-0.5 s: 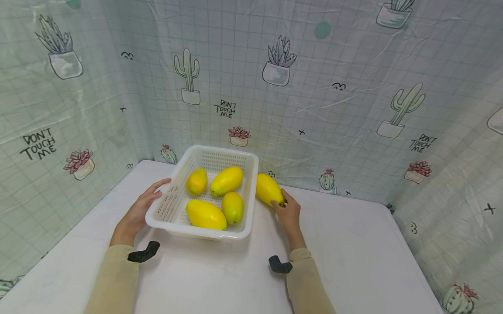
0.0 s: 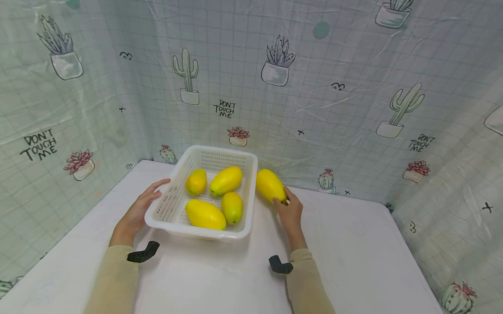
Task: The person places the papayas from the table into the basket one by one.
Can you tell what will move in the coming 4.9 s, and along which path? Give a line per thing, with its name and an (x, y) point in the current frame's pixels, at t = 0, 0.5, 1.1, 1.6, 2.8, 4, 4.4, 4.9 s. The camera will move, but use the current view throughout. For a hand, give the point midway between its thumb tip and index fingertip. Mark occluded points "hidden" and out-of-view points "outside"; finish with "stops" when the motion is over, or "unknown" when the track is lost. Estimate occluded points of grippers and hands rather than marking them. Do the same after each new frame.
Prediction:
large yellow papaya: (270, 187) (273, 181) (274, 176) (271, 174) (262, 172) (239, 176) (204, 195) (204, 195)
right hand: (278, 192) (281, 189) (282, 185) (280, 182) (273, 177) (260, 172) (262, 175) (265, 182)

